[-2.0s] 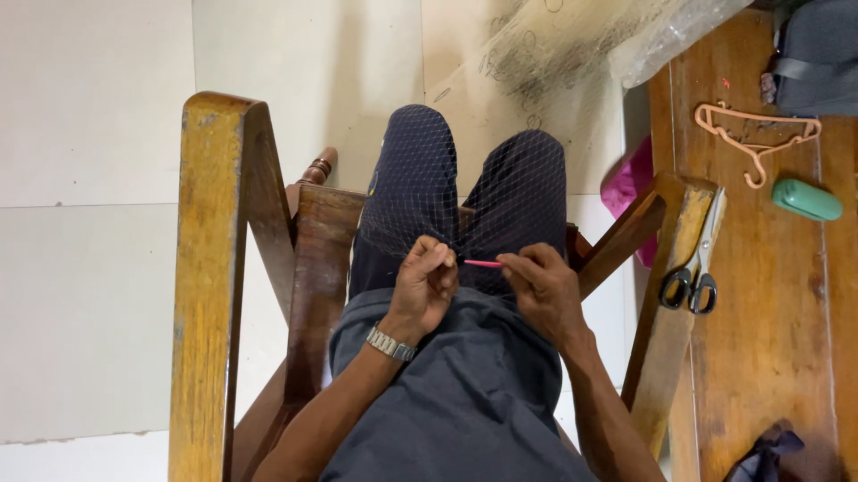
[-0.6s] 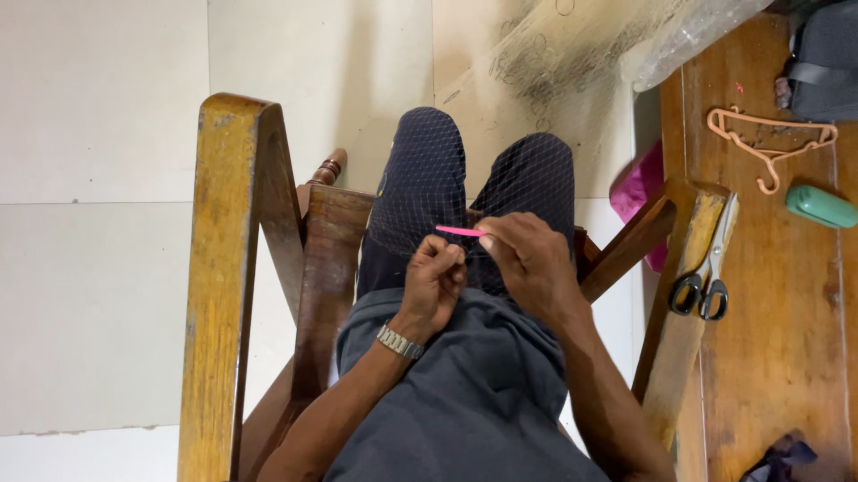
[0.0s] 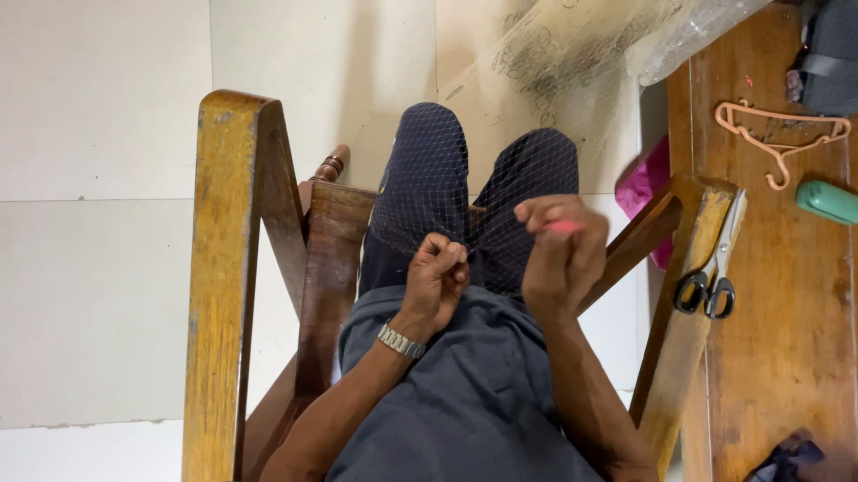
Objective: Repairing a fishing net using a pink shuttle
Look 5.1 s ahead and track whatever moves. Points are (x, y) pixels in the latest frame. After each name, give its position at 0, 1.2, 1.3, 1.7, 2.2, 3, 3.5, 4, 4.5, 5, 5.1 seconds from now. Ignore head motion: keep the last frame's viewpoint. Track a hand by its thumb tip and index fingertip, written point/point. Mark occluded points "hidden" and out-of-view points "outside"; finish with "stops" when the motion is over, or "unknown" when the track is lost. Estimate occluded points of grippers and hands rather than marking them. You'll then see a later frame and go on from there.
pink netting shuttle: (563, 226) (462, 275) (445, 291) (458, 287) (390, 457) (434, 419) (391, 412) (511, 260) (511, 242) (494, 245) (487, 250)
fishing net: (480, 190) (480, 191) (478, 192) (480, 191) (485, 193) (491, 191) (498, 194) (492, 192) (487, 192) stops
left hand: (459, 245)/(445, 251) (458, 248)/(445, 255) (458, 248)/(445, 255) (461, 247)/(446, 253) (452, 258)/(443, 256) (461, 248)/(456, 243) (465, 245)/(474, 264) (465, 252)/(464, 260) (459, 251)/(462, 257) (456, 252)/(456, 262) (453, 253)/(454, 263)
right hand: (554, 227)/(541, 221) (471, 262)/(469, 259) (458, 280)/(456, 276) (460, 283)/(455, 276) (407, 436)/(389, 434) (442, 435)/(417, 432) (407, 421)/(378, 412) (529, 276)/(519, 266) (530, 239)/(534, 243) (510, 238)/(520, 246) (497, 242)/(508, 246)

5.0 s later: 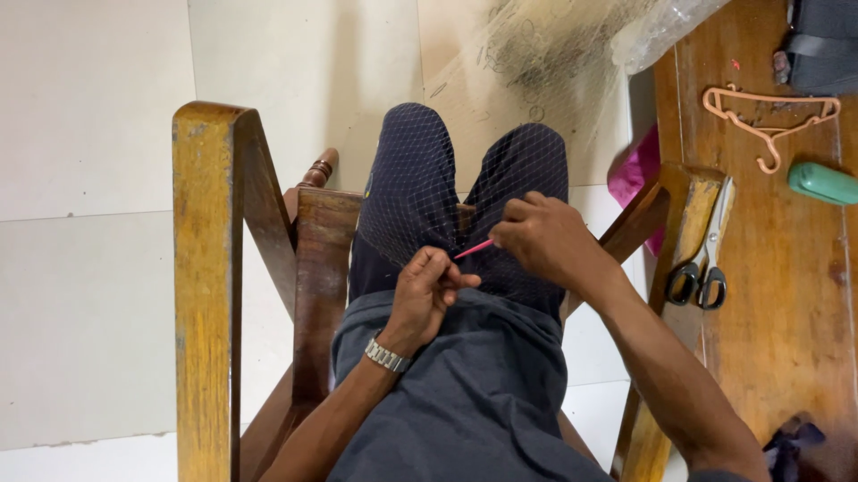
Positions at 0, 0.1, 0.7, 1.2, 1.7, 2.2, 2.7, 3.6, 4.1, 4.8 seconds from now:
pink netting shuttle: (480, 246) (473, 251) (440, 265) (389, 428) (408, 455) (384, 470) (363, 476) (338, 457) (348, 464) (483, 408)
fishing net: (469, 191) (469, 191) (470, 189) (471, 193) (472, 192) (475, 192) (477, 193) (485, 193) stops
left hand: (442, 254)/(444, 265) (440, 256)/(442, 266) (446, 257)/(443, 263) (447, 257)/(451, 265) (455, 255)/(458, 258) (458, 269)/(452, 263) (461, 274)/(452, 267) (471, 282)/(453, 274) stops
right hand: (495, 238)/(506, 246) (483, 243)/(493, 246) (452, 261)/(442, 256) (415, 398)/(409, 404) (427, 439)/(427, 439) (403, 459)/(397, 455) (377, 466)/(377, 463) (362, 446)/(360, 445) (373, 454)/(369, 451) (501, 410)/(497, 410)

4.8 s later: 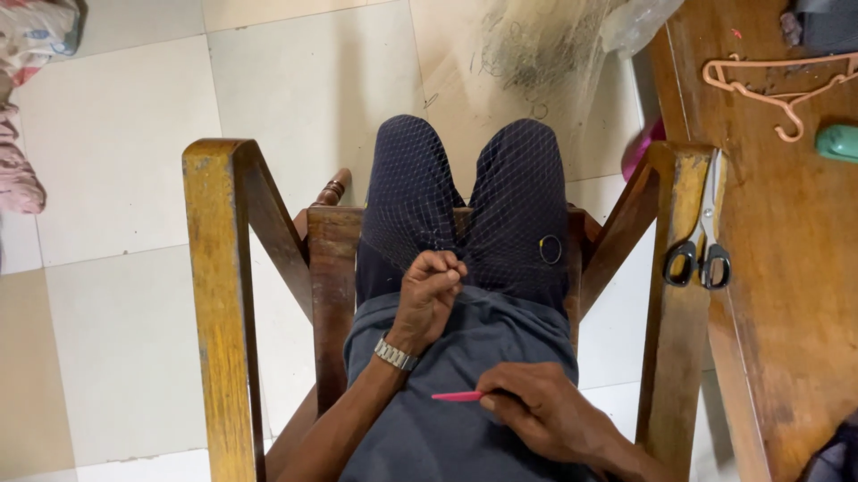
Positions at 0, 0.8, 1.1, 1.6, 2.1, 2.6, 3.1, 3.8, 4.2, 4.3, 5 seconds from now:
pink netting shuttle: (465, 396) (371, 425) (320, 383) (289, 419) (487, 251) (490, 268) (482, 260) (441, 251) (408, 246) (398, 235) (364, 460)
left hand: (459, 276)/(442, 273) (460, 284)/(440, 274) (456, 282)/(438, 275) (459, 274)/(441, 274) (460, 270)/(443, 270) (460, 271)/(444, 267) (460, 271)/(443, 269) (465, 269)/(450, 265) (472, 269)/(466, 255) (473, 268)/(465, 255) (462, 287)/(442, 281)
right hand: (483, 397)/(480, 398) (392, 421)/(391, 424) (341, 386)/(343, 393) (327, 404)/(317, 405) (508, 253)/(501, 246) (512, 269)/(503, 262) (508, 257)/(494, 257) (466, 261)/(460, 241) (421, 247)/(419, 248) (415, 230)/(408, 230) (378, 458)/(366, 455)

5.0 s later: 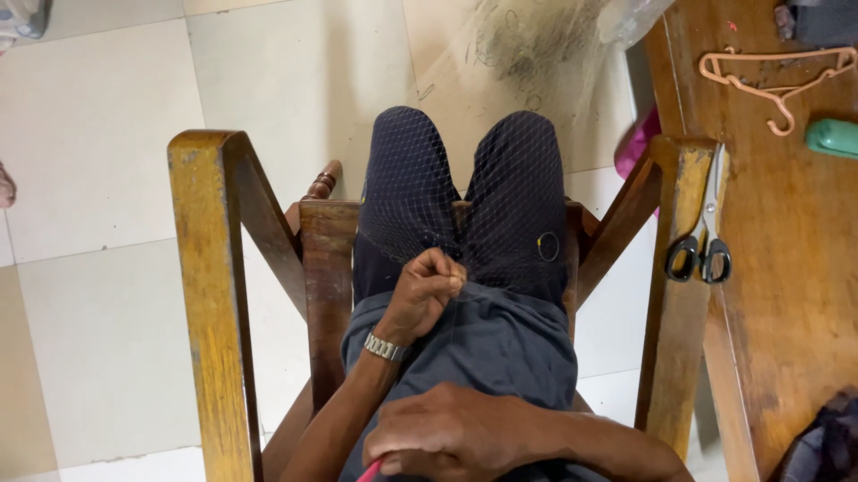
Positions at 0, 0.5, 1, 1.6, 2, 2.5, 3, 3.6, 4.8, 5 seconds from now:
pink netting shuttle: (371, 470) (359, 477) (367, 474) hidden hidden hidden (345, 476) (256, 431) (467, 232) (440, 244)
left hand: (462, 283)/(441, 277) (461, 285)/(442, 278) (462, 283)/(467, 259) (460, 283)/(449, 274) (462, 290)/(450, 277) (459, 289)/(452, 277) (452, 276)/(448, 265) (439, 263)/(447, 266) (431, 236)/(445, 252) (437, 239)/(448, 252)
right hand: (386, 468)/(373, 464) (371, 478)/(362, 474) (379, 475)/(368, 470) outside outside (373, 481)/outside (355, 474)/(343, 468) (283, 399)/(278, 403) (481, 220)/(484, 225) (454, 237)/(448, 226)

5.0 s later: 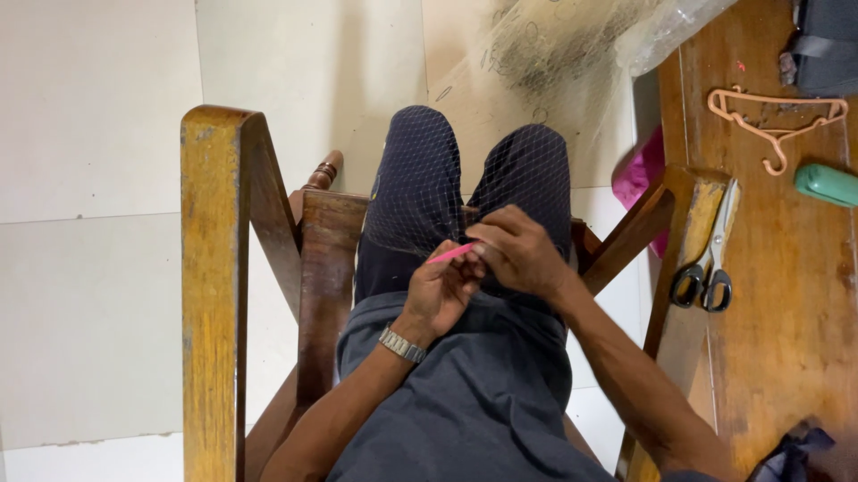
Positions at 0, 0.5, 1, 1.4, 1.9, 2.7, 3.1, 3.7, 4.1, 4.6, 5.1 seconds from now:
pink netting shuttle: (457, 252) (538, 276) (410, 384) (394, 469) (425, 475) (422, 452) (420, 440) (499, 268) (497, 267) (478, 270) (503, 277)
fishing net: (475, 189) (572, 212) (517, 201) (476, 204) (479, 195) (480, 196) (479, 197) (472, 197) stops
left hand: (449, 245)/(458, 259) (558, 279)/(559, 280) (503, 266)/(509, 269) (459, 254)/(467, 266) (459, 251)/(464, 259) (465, 272)/(454, 268) (465, 275)/(453, 270) (458, 268)/(450, 259) stops
right hand: (472, 246)/(466, 234) (548, 279)/(552, 269) (441, 364)/(422, 363) (415, 439)/(410, 443) (427, 470)/(423, 462) (410, 470)/(381, 468) (454, 432)/(437, 422) (512, 270)/(515, 267) (515, 263)/(508, 265) (490, 266)/(487, 265) (522, 276)/(519, 275)

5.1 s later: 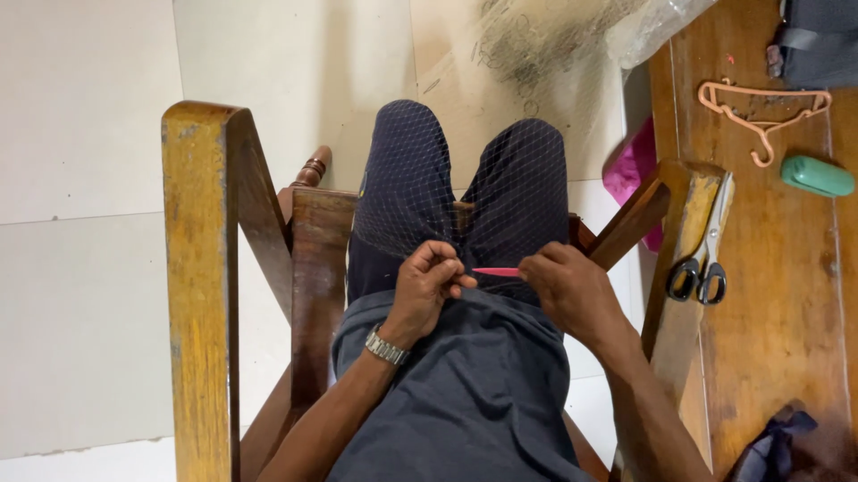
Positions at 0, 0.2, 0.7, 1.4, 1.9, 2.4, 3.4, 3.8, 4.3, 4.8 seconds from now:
pink netting shuttle: (504, 272) (492, 269) (489, 268) (429, 290) (289, 402) (273, 336) (261, 327) (474, 203) (505, 278) (501, 277)
left hand: (455, 264)/(452, 253) (454, 263)/(451, 253) (454, 265)/(452, 253) (460, 275)/(453, 257) (457, 277)/(452, 263) (460, 283)/(454, 263) (467, 276)/(457, 273) (469, 278)/(455, 266) stops
right hand: (524, 271)/(520, 269) (514, 266)/(511, 268) (508, 262)/(509, 268) (441, 282)/(436, 277) (316, 372)/(314, 373) (300, 325)/(271, 312) (288, 329)/(297, 324) (497, 210)/(479, 203) (524, 284)/(520, 276) (522, 284)/(519, 278)

